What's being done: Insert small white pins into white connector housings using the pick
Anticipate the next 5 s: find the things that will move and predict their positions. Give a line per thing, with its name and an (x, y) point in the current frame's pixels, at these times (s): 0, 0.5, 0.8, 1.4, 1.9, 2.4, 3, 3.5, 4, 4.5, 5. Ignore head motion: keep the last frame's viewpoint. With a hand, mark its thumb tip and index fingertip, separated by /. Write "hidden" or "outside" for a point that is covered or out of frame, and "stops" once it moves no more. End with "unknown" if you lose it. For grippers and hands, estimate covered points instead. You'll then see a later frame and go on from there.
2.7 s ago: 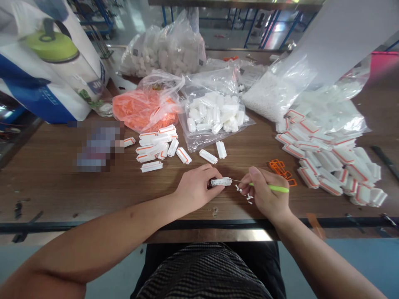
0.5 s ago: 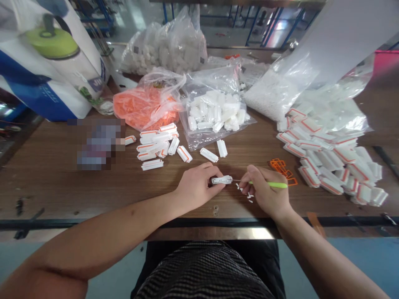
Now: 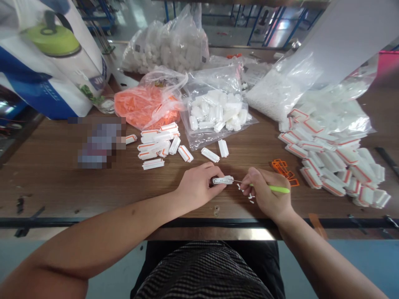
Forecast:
right hand: (249, 168)/(242, 189) (254, 167)/(245, 188) (250, 168)/(244, 188) (249, 169)/(244, 189) (255, 166)/(246, 187) (251, 168)/(245, 187) (250, 169)/(244, 189) (252, 166)/(244, 186) (252, 168)/(243, 188) (253, 169)/(242, 187) (258, 166)/(247, 186)

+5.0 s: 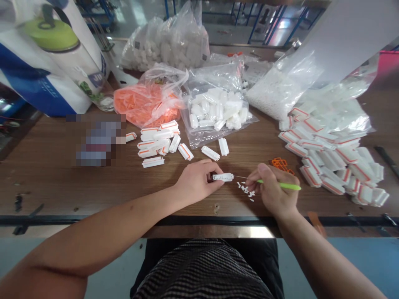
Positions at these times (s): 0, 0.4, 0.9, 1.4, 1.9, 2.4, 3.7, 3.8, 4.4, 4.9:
green-handled pick: (276, 184) (273, 183) (270, 184) (271, 185) (272, 185) (270, 186) (268, 184) (267, 184) stops
right hand: (259, 164)/(248, 184) (255, 164)/(247, 184) (252, 165)/(245, 185) (252, 166)/(246, 186) (252, 167)/(245, 186) (252, 166)/(243, 185) (249, 165)/(241, 184) stops

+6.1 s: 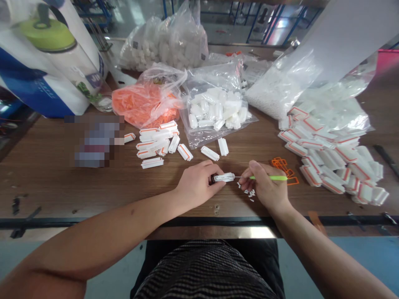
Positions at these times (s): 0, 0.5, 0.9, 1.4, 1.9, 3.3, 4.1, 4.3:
green-handled pick: (267, 178) (266, 180) (263, 182) (261, 181) (263, 184) (259, 184) (270, 180) (285, 167)
right hand: (250, 160)/(242, 179) (248, 162)/(241, 182) (246, 164)/(236, 184) (244, 163)/(237, 183) (245, 166)/(236, 185) (243, 166)/(234, 184) (253, 161)/(245, 181) (269, 150)/(261, 163)

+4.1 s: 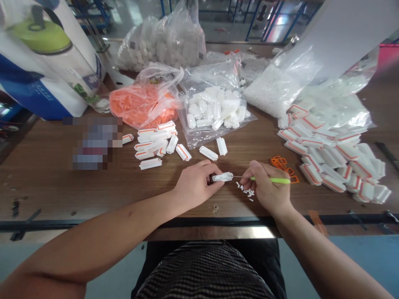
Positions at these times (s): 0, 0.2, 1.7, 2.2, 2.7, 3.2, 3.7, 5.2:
white connector housing: (223, 177) (222, 177) (223, 165) (226, 172) (229, 178) (228, 178) stops
green-handled pick: (269, 179) (284, 166) (259, 163) stops
orange rectangular seal ring: hidden hidden hidden (273, 161) (237, 173) (233, 174) (232, 174) (229, 178)
left hand: (222, 181)/(222, 179) (221, 181)/(223, 172) (226, 170)/(226, 165) (232, 179)/(232, 170) (237, 185)/(232, 175) (235, 186)/(230, 175) (235, 188)/(231, 178) (230, 171)/(231, 172)
right hand: (251, 161)/(244, 181) (267, 149)/(259, 162) (291, 162)/(291, 165) (275, 163)/(269, 162) (244, 179)/(243, 181) (238, 180)/(234, 185) (235, 176)/(231, 177) (237, 186)/(231, 182)

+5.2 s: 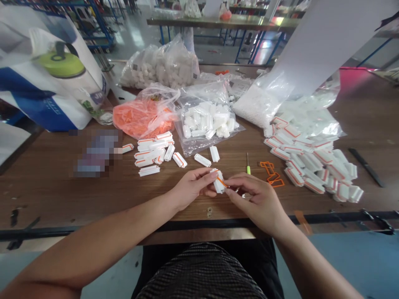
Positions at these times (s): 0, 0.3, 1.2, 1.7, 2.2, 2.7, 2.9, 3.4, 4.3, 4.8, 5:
left hand: (221, 174)/(223, 177) (221, 175)/(223, 177) (218, 173)/(223, 172) (216, 171)/(221, 169) (217, 171)/(220, 173) (221, 173)/(220, 177) (220, 172)/(220, 178) (221, 175)/(223, 179) (221, 177)/(223, 173) (217, 173)/(220, 167) (219, 178)/(220, 166)
right hand: (228, 188)/(223, 185) (228, 189)/(227, 193) (227, 187)/(227, 192) (223, 187)/(224, 187) (229, 189)/(223, 187) (228, 191)/(226, 192) (229, 188)/(224, 192) (232, 189)/(226, 194) (223, 189)/(223, 191) stops

